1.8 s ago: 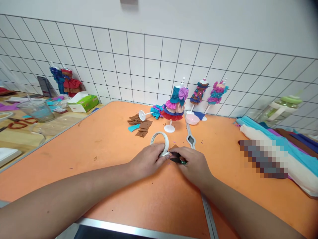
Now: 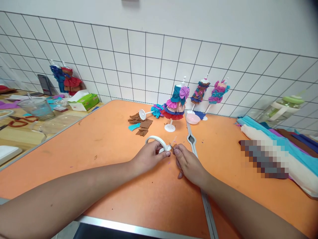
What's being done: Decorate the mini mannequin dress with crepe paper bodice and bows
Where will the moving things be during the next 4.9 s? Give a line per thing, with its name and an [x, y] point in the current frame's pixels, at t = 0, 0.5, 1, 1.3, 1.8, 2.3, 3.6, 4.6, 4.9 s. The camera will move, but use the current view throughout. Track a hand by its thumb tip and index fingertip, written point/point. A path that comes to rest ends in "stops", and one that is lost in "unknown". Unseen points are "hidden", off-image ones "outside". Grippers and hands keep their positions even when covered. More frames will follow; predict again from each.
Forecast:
white tape roll: [156, 143] [144, 139] [134, 140] [135, 144] [135, 144] [135, 144] [138, 136] [134, 139] [134, 139]
yellow and green thread snips: [173, 149] [194, 142] [197, 150] [195, 151] [203, 156] stops
brown crepe paper piece: [182, 156] [182, 156] [182, 156] [182, 156] [175, 156] [180, 153] [175, 158] [170, 160] [167, 153]
brown crepe paper piece: hidden hidden hidden hidden hidden [166, 150] [150, 139] stops
left hand: [170, 152]/[165, 152] [155, 151]/[151, 153] [145, 154]/[151, 151] [165, 161]/[163, 163] [172, 176]/[176, 168] [171, 170]/[167, 161] [132, 145]/[137, 144] [169, 160]/[172, 158] [168, 164]/[168, 166]
right hand: [175, 150]/[173, 156] [190, 144]/[192, 145] [193, 154]/[198, 152] [194, 155]/[191, 151] [184, 164]/[179, 169] [191, 149]/[187, 151] [184, 162]/[182, 166] [173, 162]/[171, 164] [172, 164]/[172, 165]

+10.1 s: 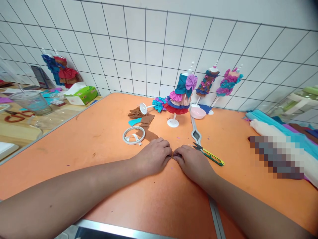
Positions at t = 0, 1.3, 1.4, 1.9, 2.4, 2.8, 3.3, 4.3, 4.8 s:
brown crepe paper piece: [173, 154] [172, 155] [172, 156] [173, 152] [175, 158] [172, 152] [174, 150] [175, 146] [176, 148]
left hand: [171, 156]/[170, 158] [171, 155]/[170, 159] [171, 155]/[169, 159] [172, 159]/[173, 154] [172, 158]/[171, 160] [168, 152]/[168, 154] [171, 151]/[171, 154] stops
right hand: [177, 155]/[176, 159] [176, 156]/[176, 159] [177, 156]/[175, 158] [178, 155]/[177, 158] [179, 157]/[178, 160] [204, 139]/[201, 138] [191, 142]/[189, 144] [173, 151]/[175, 149] [173, 152]/[175, 150]

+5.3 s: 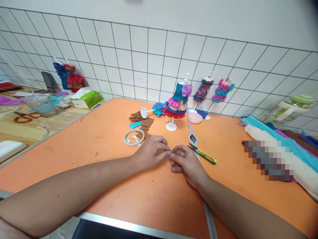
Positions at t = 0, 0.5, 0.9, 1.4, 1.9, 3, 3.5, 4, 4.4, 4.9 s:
brown crepe paper piece: [173, 151] [173, 150] [172, 156] [172, 145] [173, 155] [171, 162] [174, 151] [173, 149] [172, 146] [173, 155]
thin white tape strip: [171, 153] [171, 156] [171, 161] [169, 151] [170, 155] hidden hidden hidden hidden hidden
left hand: [170, 151]/[171, 153] [171, 150]/[170, 154] [172, 157]/[171, 159] [168, 145]/[169, 150] [172, 153]/[170, 159] [167, 165]/[167, 168] [171, 153]/[172, 157] [170, 152]/[171, 156] [172, 149]/[171, 155] [174, 153]/[173, 160]
right hand: [169, 153]/[174, 151] [175, 151]/[174, 145] [175, 156]/[173, 158] [177, 146]/[174, 149] [170, 159]/[171, 159] [180, 164]/[179, 169] [178, 157]/[175, 156] [179, 156]/[174, 155] [178, 152]/[178, 154] [174, 156]/[173, 150]

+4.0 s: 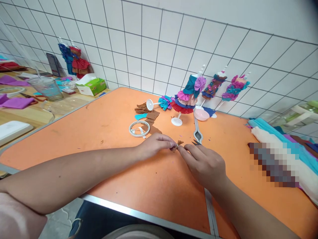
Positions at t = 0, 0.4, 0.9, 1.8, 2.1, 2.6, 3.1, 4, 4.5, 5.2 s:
yellow and green thread snips: [196, 143] [196, 143] [196, 143] [200, 145] [201, 146] [187, 143] [187, 146] [187, 146] [190, 138] [222, 155]
brown crepe paper piece: [179, 143] [179, 140] [179, 149] [179, 142] [177, 142] [175, 137] [177, 140] [178, 142] [176, 139] [175, 150]
left hand: [177, 146]/[177, 150] [179, 143]/[177, 149] [181, 147]/[178, 154] [180, 146]/[176, 149] [177, 145]/[172, 147] [173, 138]/[170, 141] [175, 142]/[172, 144] [177, 144]/[173, 146] [175, 142]/[173, 144] [173, 151]/[175, 148]
right hand: [186, 151]/[180, 149] [185, 146]/[184, 148] [181, 150]/[179, 145] [192, 145]/[189, 139] [201, 146]/[206, 147] [184, 145]/[184, 140] [182, 148]/[182, 144] [181, 148]/[182, 146] [186, 143]/[187, 143] [179, 152]/[177, 153]

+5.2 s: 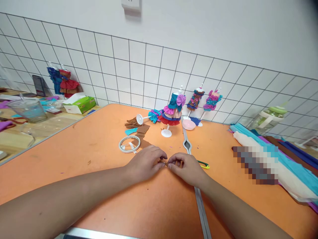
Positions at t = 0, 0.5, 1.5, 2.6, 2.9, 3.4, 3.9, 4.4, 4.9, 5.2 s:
brown crepe paper piece: [166, 163] [169, 162] [168, 159] [168, 152] [170, 156] [169, 157] [170, 167] [169, 172] [169, 168] [169, 161]
left hand: [164, 164]/[166, 161] [167, 163]/[166, 155] [168, 160]/[167, 162] [168, 159]/[167, 161] [168, 160]/[166, 162] [168, 160]/[166, 163] [168, 164]/[168, 166] [169, 175]/[167, 175] [168, 169]/[168, 170] [168, 163]/[169, 157]
right hand: [170, 165]/[168, 165] [172, 161]/[171, 164] [171, 158]/[171, 161] [170, 157]/[169, 155] [171, 162]/[174, 164] [169, 165]/[171, 167] [170, 173]/[174, 175] [171, 178]/[174, 179] [170, 169]/[171, 169] [171, 164]/[172, 165]

